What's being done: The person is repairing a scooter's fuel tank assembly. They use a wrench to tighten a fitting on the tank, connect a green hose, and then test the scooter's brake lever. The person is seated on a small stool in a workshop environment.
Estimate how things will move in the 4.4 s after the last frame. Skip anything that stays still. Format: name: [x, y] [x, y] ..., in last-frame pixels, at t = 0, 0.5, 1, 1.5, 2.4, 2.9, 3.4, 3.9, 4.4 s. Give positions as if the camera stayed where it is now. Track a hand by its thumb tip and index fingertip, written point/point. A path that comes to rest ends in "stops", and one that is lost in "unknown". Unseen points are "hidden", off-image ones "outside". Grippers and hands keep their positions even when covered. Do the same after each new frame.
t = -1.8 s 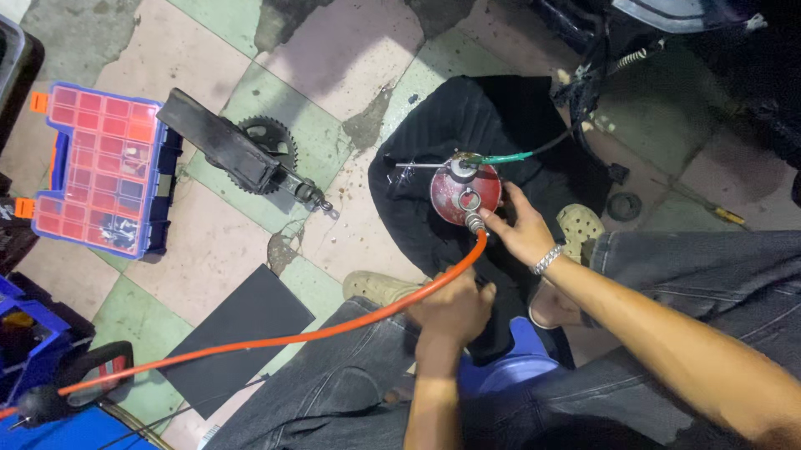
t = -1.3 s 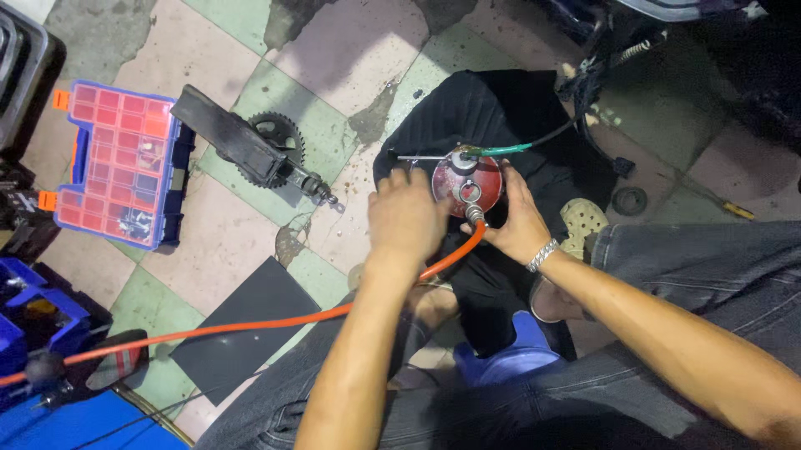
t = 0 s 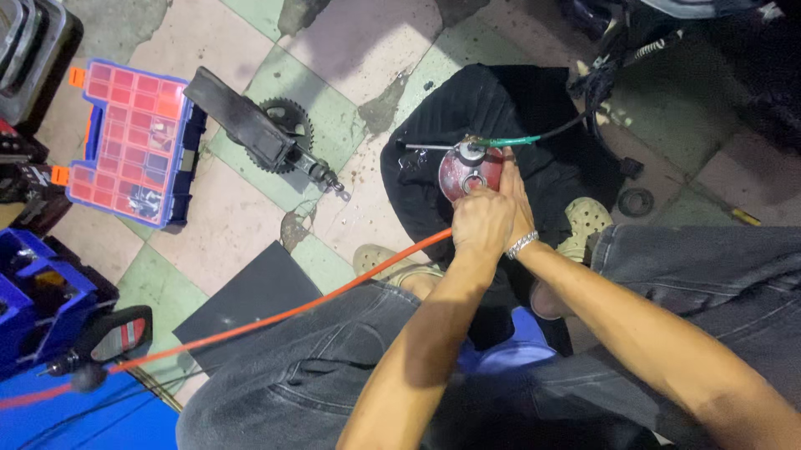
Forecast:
orange air hose with metal coupler: [294, 312] [288, 289] [205, 330] [234, 358] [253, 324] stops
metal ring wrench with rod handle: [438, 148] [438, 148] [438, 148] [438, 148] [442, 147] [448, 163] [500, 152] [498, 115] [493, 115]
left hand: [492, 204]/[494, 169] [481, 196]/[476, 202] [349, 248]/[343, 246] [351, 203]/[342, 195] [443, 148]/[418, 149] [447, 166]/[430, 179] [548, 194]/[521, 171] [552, 178]/[535, 163] [460, 107]/[498, 97]
right hand: [470, 200]/[497, 159] [468, 191]/[510, 149] [463, 217]/[522, 154] [465, 207]/[527, 139] [445, 185]/[483, 127] [448, 184]/[487, 128] [439, 193]/[483, 139] [453, 184]/[489, 145] [445, 190]/[505, 129]

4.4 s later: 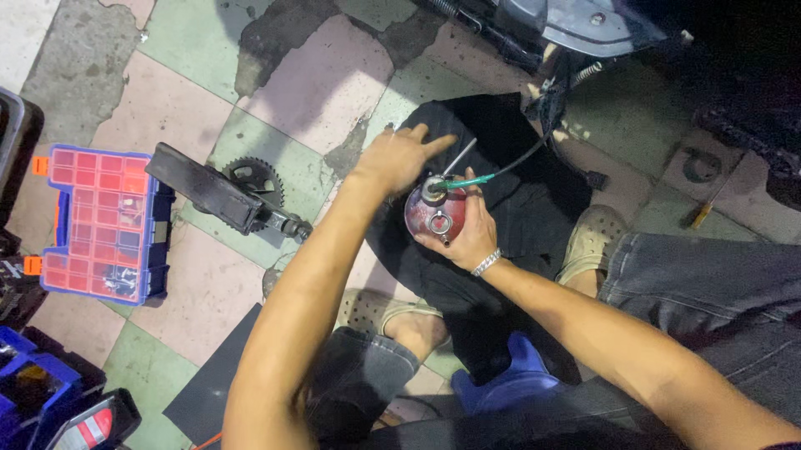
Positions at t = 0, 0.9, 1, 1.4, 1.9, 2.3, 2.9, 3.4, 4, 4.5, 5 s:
metal ring wrench with rod handle: [456, 160] [445, 154] [447, 152] [462, 159] [462, 161] [415, 179] [415, 217] [437, 212] [457, 220] [460, 227] [472, 156]
left hand: [421, 160]/[456, 144] [409, 199]/[423, 164] [409, 188]/[439, 153] [405, 213]/[408, 193] [395, 207]/[401, 189] [398, 206]/[405, 177] [404, 201]/[406, 188] [430, 238]/[422, 235] [451, 232]/[446, 204] [455, 219]/[472, 160] [478, 189]/[467, 167]

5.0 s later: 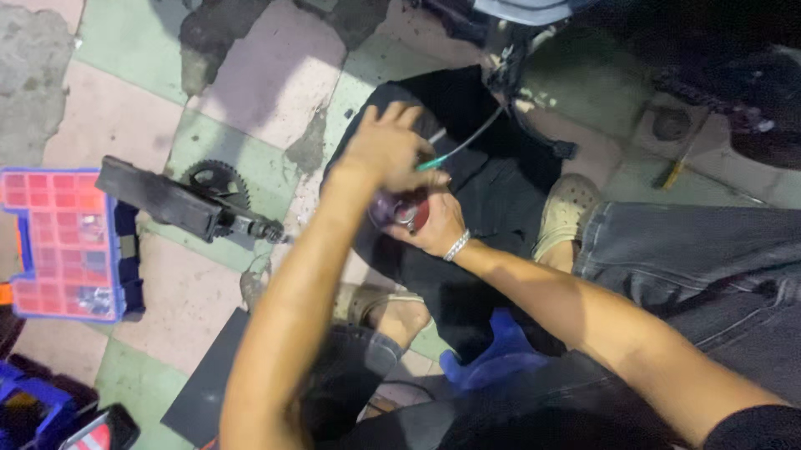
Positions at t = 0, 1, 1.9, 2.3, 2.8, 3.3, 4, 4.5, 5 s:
red metal canister: [400, 207] [402, 204] [421, 214] [424, 220] [407, 210] [405, 211] [400, 207] [400, 221] [400, 221]
metal ring wrench with rod handle: [428, 143] [373, 193] [437, 209] [449, 177] [413, 172] [384, 168] [423, 173] [430, 179] [431, 203]
left hand: [436, 178]/[424, 155] [368, 213]/[364, 217] [448, 222]/[422, 164] [442, 182]/[432, 159] [430, 152]/[425, 152] [374, 136]/[376, 136] [419, 226]/[411, 222] [368, 232]/[362, 229] [379, 233]/[375, 231]
right hand: [389, 229]/[421, 174] [390, 232]/[425, 162] [407, 237]/[416, 190] [401, 238]/[424, 188] [397, 234]/[427, 172] [394, 234]/[423, 173] [409, 218]/[429, 177] [442, 191]/[444, 166] [447, 197]/[446, 195]

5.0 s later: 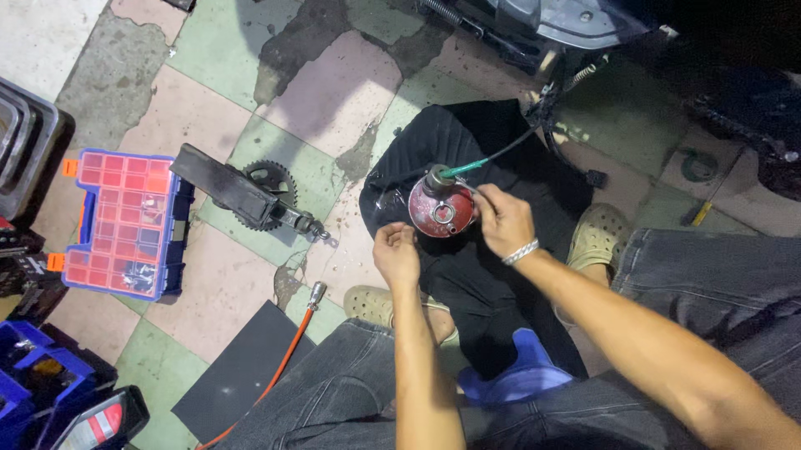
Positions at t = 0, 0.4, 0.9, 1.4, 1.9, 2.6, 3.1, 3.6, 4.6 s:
red metal canister: [441, 206] [441, 206] [441, 206] [441, 206] [441, 206] [428, 199] [451, 198] [434, 196] [497, 230]
metal ring wrench with rod handle: [466, 186] [486, 177] [533, 135] [498, 108] [498, 108] [498, 108] hidden hidden hidden
black hose with green end: [483, 161] [483, 161] [483, 161] [483, 161] [483, 161] [483, 161] [525, 153] [483, 145] [510, 165]
left hand: [407, 227]/[403, 225] [414, 243]/[410, 242] [441, 281]/[439, 299] [423, 262]/[425, 271] [414, 263]/[432, 252] [401, 263]/[411, 254] [424, 264]/[428, 247] [439, 268]/[443, 255] [482, 229]/[475, 210]
right hand: [477, 194]/[476, 192] [492, 193]/[489, 196] [540, 152]/[535, 162] [478, 280]/[488, 268] [455, 248]/[464, 248] [417, 219]/[454, 170] [464, 206]/[496, 171] [424, 219]/[464, 161] [489, 260]/[504, 185]

